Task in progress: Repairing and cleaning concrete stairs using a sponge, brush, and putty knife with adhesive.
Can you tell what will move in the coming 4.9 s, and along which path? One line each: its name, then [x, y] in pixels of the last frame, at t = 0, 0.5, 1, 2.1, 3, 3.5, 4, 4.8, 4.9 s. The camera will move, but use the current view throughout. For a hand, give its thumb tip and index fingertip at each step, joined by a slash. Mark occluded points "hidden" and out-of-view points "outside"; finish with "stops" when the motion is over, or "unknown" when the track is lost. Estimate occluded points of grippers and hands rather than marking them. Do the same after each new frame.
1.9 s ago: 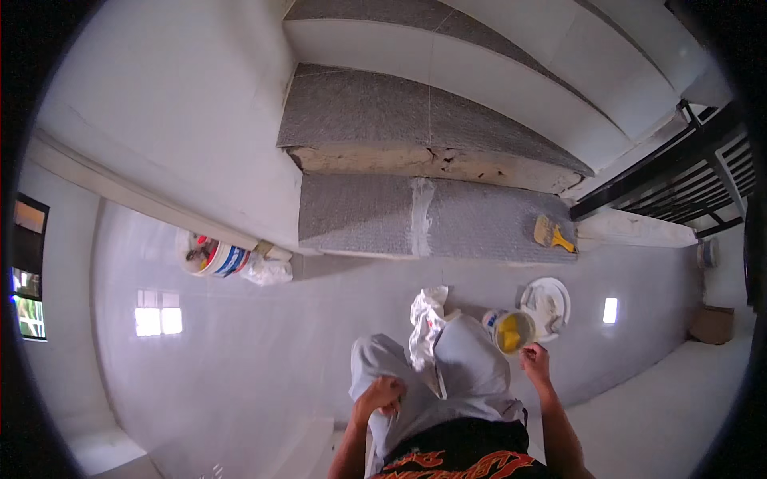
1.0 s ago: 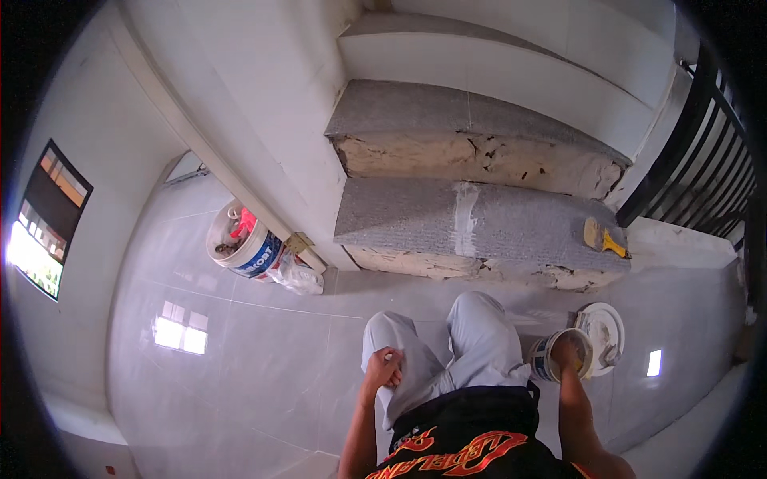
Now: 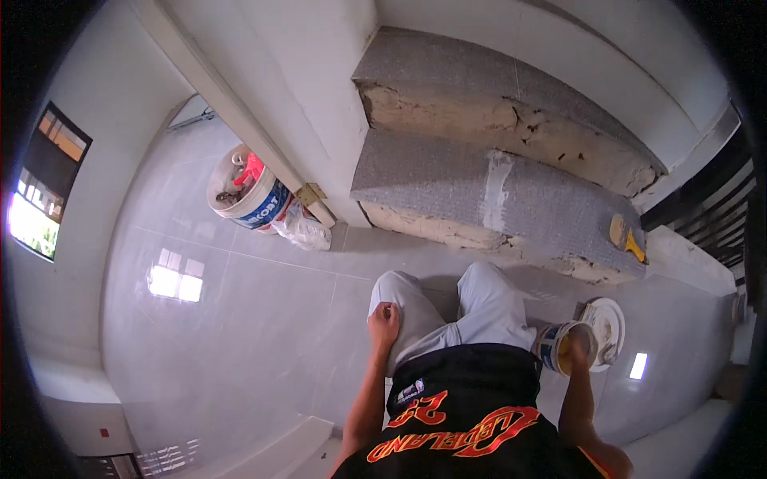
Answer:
yellow sponge: [573, 351] [580, 358] [580, 359] [592, 346] [551, 89] [655, 154] [672, 179] [654, 171] [660, 182]
left hand: [393, 302]/[391, 304] [401, 305]/[400, 306] [398, 305]/[398, 307] [391, 300]/[393, 305] [449, 76]/[442, 73] [450, 75]/[434, 58] [439, 80]/[424, 63] [445, 79]/[427, 63] [453, 81]/[433, 63]
right hand: [572, 332]/[573, 328] [578, 343]/[584, 336] [578, 347]/[583, 344] [588, 338]/[592, 342] [560, 100]/[558, 80] [659, 165]/[657, 146] [672, 191]/[672, 172] [657, 179]/[655, 167] [661, 193]/[661, 178]

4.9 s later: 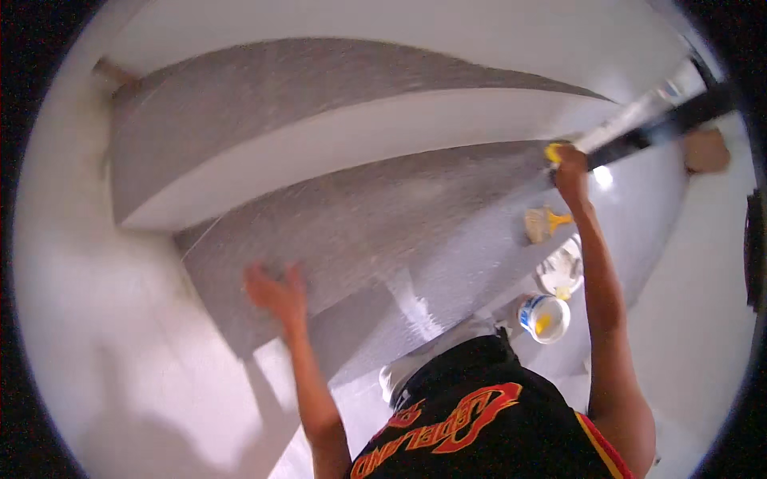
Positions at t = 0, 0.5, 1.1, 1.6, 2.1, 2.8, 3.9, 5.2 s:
yellow sponge: [555, 152] [413, 179] [395, 189] [435, 278] [360, 275] [373, 256] [405, 256] [429, 260]
left hand: [290, 262]/[255, 261] [290, 259]/[251, 259] [290, 258]/[253, 257] [282, 271]/[246, 267] [396, 384]/[384, 382] [409, 383]/[403, 381] stops
right hand: [560, 165]/[554, 146] [416, 196]/[403, 181] [400, 212]/[386, 193] [429, 291]/[419, 273] [375, 293]/[357, 295] [389, 266]/[373, 264] [403, 265]/[390, 251] [428, 279]/[422, 258]

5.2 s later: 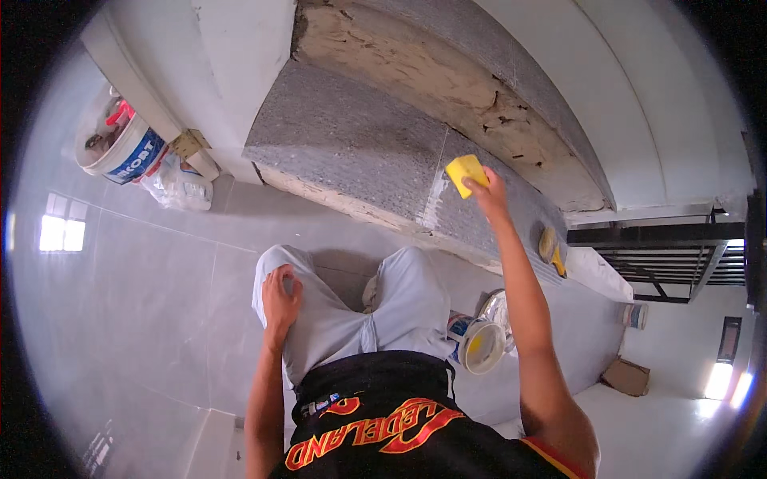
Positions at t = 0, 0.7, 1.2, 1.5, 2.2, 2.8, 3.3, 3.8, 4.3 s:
yellow sponge: [466, 175] [419, 241] [463, 147] [423, 229] [404, 251] [512, 230] [490, 299] [482, 345] [482, 345]
right hand: [464, 177]/[471, 162] [427, 246]/[432, 224] [465, 151]/[475, 132] [429, 237]/[429, 218] [413, 258]/[411, 237] [515, 234]/[528, 217] [496, 305]/[505, 289] [553, 264]/[541, 274] [546, 234]/[554, 241]

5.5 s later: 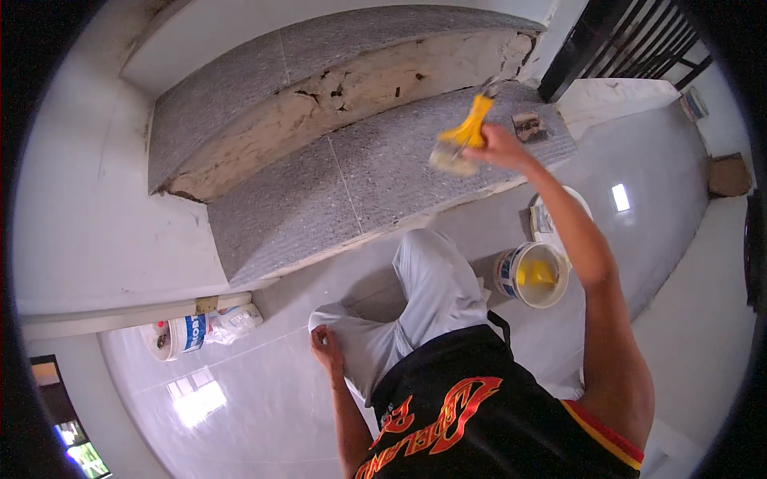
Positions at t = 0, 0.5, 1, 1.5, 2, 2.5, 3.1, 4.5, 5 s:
yellow-handled paintbrush: [465, 135] [477, 166] [297, 256] [257, 237] [248, 238] stops
wide metal putty scraper: [530, 127] [530, 127] [530, 127] [530, 127] [530, 127] [518, 128] [536, 126] [502, 172] [482, 160]
right hand: [467, 152]/[470, 137] [470, 181]/[478, 170] [297, 264]/[305, 260] [248, 242]/[258, 246] [262, 238]/[278, 249] [521, 137]/[515, 117] [542, 139]/[544, 117] [517, 180]/[506, 167] [498, 162]/[493, 152]

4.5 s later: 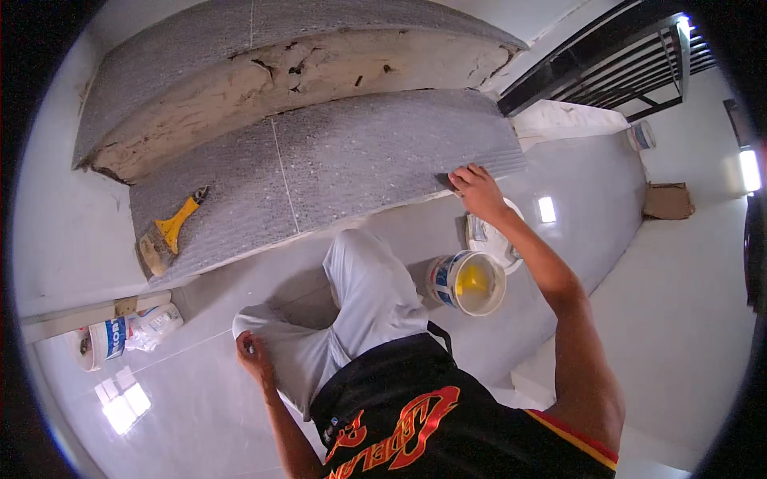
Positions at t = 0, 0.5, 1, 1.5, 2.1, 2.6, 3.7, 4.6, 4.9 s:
wide metal putty scraper: [452, 182] [436, 168] [394, 182] [392, 154] [397, 212] [381, 210] [378, 161] [456, 177] [428, 197]
right hand: [462, 191]/[453, 176] [448, 171]/[443, 160] [408, 192]/[405, 174] [405, 162]/[403, 149] [415, 215]/[405, 199] [399, 207]/[389, 192] [396, 162]/[390, 154] [467, 174]/[462, 172] [431, 194]/[426, 197]

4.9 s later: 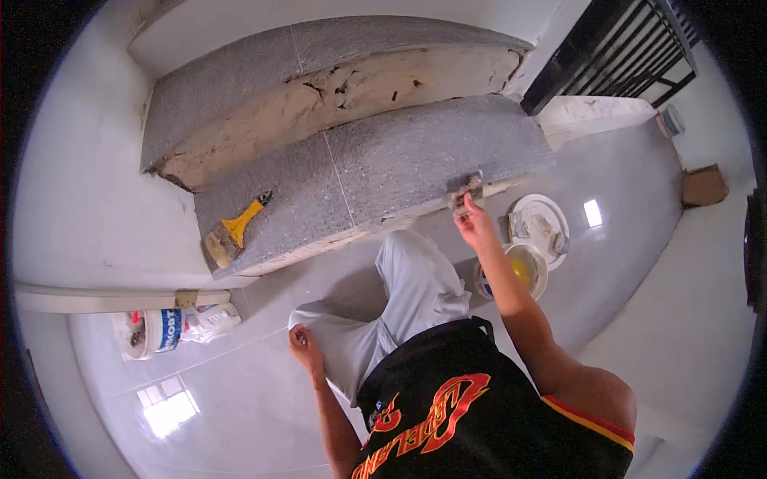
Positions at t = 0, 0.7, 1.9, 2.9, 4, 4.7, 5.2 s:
yellow sponge: [519, 268] [519, 268] [519, 268] [524, 272] [520, 271] [485, 232] [407, 193]
wide metal putty scraper: [466, 194] [500, 261] [500, 324] stops
right hand: [469, 192]/[466, 196] [508, 266]/[510, 267] [524, 325]/[526, 320] [519, 275]/[524, 257] [511, 266]/[517, 268] [489, 233]/[484, 204] [416, 206]/[406, 192]

